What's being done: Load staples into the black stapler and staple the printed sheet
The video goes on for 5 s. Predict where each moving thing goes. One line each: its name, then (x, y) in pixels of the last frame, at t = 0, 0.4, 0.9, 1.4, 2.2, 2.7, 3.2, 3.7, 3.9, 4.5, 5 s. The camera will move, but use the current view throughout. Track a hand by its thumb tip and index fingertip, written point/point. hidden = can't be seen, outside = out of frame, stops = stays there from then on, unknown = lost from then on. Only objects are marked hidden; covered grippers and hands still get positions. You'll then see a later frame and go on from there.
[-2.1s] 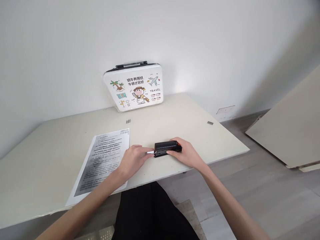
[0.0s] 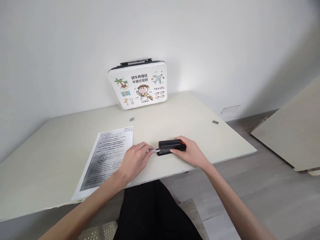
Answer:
black stapler: (171, 147) (172, 146) (171, 147) (172, 150) (170, 150) (170, 150) (172, 150) (164, 152) (164, 154) stops
printed sheet: (106, 159) (106, 159) (106, 159) (106, 159) (108, 162) (120, 193) (129, 197) (126, 193) (127, 201) (130, 196) (132, 196)
left hand: (153, 150)/(153, 151) (153, 149)/(154, 150) (155, 152)/(154, 151) (161, 156)/(159, 154) (117, 129)/(116, 130) (138, 146)/(138, 146) (139, 147)/(140, 143) (154, 176)/(160, 164) (154, 179)/(160, 163) (157, 183)/(163, 165) (158, 182)/(163, 164)
right hand: (172, 149)/(173, 144) (172, 149)/(173, 144) (173, 149)/(173, 144) (172, 151)/(174, 147) (170, 152)/(172, 148) (170, 153)/(172, 148) (170, 153)/(172, 149) (156, 136)/(158, 141) (153, 138)/(155, 144) (153, 140)/(157, 146) (153, 141)/(157, 144)

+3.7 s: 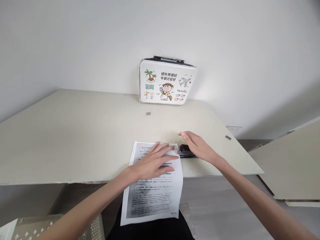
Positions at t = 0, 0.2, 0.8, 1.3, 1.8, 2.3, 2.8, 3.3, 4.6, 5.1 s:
black stapler: (187, 151) (184, 152) (182, 154) (182, 154) (182, 156) (195, 153) (188, 154) (211, 146) (167, 146) (158, 144)
printed sheet: (154, 180) (152, 189) (152, 185) (152, 186) (153, 186) (152, 190) (142, 181) (151, 174) (203, 137) (203, 137)
left hand: (175, 171)/(181, 161) (174, 173)/(180, 160) (177, 178)/(183, 163) (178, 178)/(183, 162) (178, 178)/(183, 162) (176, 176)/(182, 164) (161, 163)/(168, 155) (140, 185)/(151, 162) (144, 147)/(144, 139) (141, 147)/(142, 140)
right hand: (184, 133)/(179, 139) (179, 134)/(175, 141) (177, 137)/(175, 144) (176, 137)/(174, 142) (178, 140)/(175, 143) (173, 142)/(172, 139) (191, 157)/(189, 151) (209, 146)/(204, 146) (164, 148)/(162, 141) (172, 138)/(166, 137)

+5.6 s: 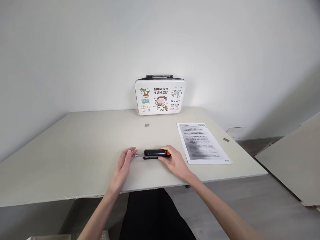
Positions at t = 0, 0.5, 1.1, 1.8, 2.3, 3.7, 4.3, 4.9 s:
black stapler: (157, 154) (159, 167) (165, 158) (135, 132) (133, 129) stops
printed sheet: (201, 143) (201, 143) (201, 143) (201, 143) (201, 143) (199, 141) (172, 159) (125, 171)
strip of staples: hidden hidden hidden (132, 166) (135, 166) hidden (228, 147) (228, 147)
left hand: (130, 151)/(135, 150) (141, 158)/(147, 153) (146, 164)/(147, 152) (127, 159)/(129, 156) (125, 157)/(134, 151) (137, 154)/(141, 154) (148, 164)/(149, 155) (115, 163)/(116, 149)
right hand: (160, 158)/(159, 153) (166, 171)/(160, 175) (178, 165)/(169, 160) (136, 134)/(139, 130) (135, 159)/(133, 153) (220, 147)/(218, 140) (189, 170)/(182, 154) (154, 189)/(149, 164)

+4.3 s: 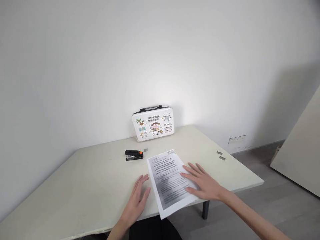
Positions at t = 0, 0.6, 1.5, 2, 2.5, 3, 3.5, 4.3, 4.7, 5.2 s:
black stapler: (134, 155) (134, 155) (134, 155) (134, 155) (134, 157) (144, 155) (181, 173) (182, 170) stops
printed sheet: (172, 180) (130, 199) (131, 196) (132, 195) (132, 198) (131, 198) (131, 197) (129, 189) stops
left hand: (148, 187)/(150, 178) (121, 191)/(122, 177) (124, 188)/(121, 175) (124, 187)/(122, 175) (124, 189)/(122, 175) (124, 189)/(122, 175) (123, 187)/(121, 174) (125, 172)/(126, 168) (142, 152)/(143, 153) (148, 150)/(146, 149)
right hand: (187, 189)/(180, 173) (155, 211)/(150, 187) (158, 207)/(154, 186) (159, 198)/(155, 185) (139, 161)/(139, 153) (147, 156)/(148, 153) (185, 175)/(185, 171) (194, 165)/(190, 164) stops

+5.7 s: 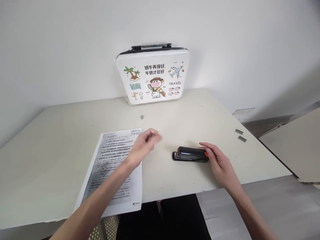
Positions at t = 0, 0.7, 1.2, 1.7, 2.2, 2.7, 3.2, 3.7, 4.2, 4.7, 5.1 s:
strip of staples: hidden hidden (143, 150) (155, 151) (160, 146) (167, 150) (167, 149) (164, 150) (158, 151) (162, 150) (164, 150)
left hand: (161, 136)/(158, 140) (164, 156)/(163, 152) (147, 154)/(155, 146) (158, 149)/(163, 151) (165, 148)/(167, 143) (168, 152)/(176, 146) (170, 146)/(173, 142) (167, 144)/(169, 144) (159, 152)/(156, 152) (164, 151)/(165, 149) (167, 151)/(168, 150)
right hand: (208, 150)/(200, 145) (198, 155)/(196, 147) stops

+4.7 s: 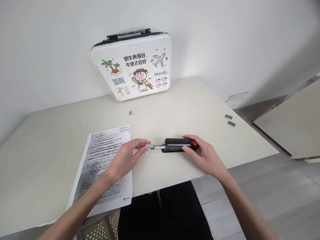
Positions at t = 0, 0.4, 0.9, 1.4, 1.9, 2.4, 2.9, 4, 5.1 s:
black stapler: (180, 145) (180, 145) (179, 145) (179, 145) (179, 144) (179, 145) (180, 145) (177, 151) (177, 152)
printed sheet: (103, 169) (103, 169) (103, 169) (103, 169) (103, 169) (103, 169) (103, 169) (102, 172) (132, 204)
strip of staples: (150, 145) (152, 145) (154, 146) (154, 146) (156, 146) (156, 146) (155, 147) hidden hidden
left hand: (148, 146)/(151, 145) (152, 146)/(154, 145) (152, 146)/(156, 147) (152, 146)/(157, 145) (154, 146)/(158, 146) (154, 147)/(158, 146) (150, 149)/(153, 147) (114, 129)/(114, 129) (153, 173)/(157, 165)
right hand: (184, 146)/(183, 139) (184, 146)/(183, 139) (184, 146)/(182, 139) (184, 147)/(182, 138) (184, 146)/(182, 138) (184, 146)/(182, 138) (184, 147)/(181, 139) (181, 153)/(179, 147) (179, 142)/(178, 141)

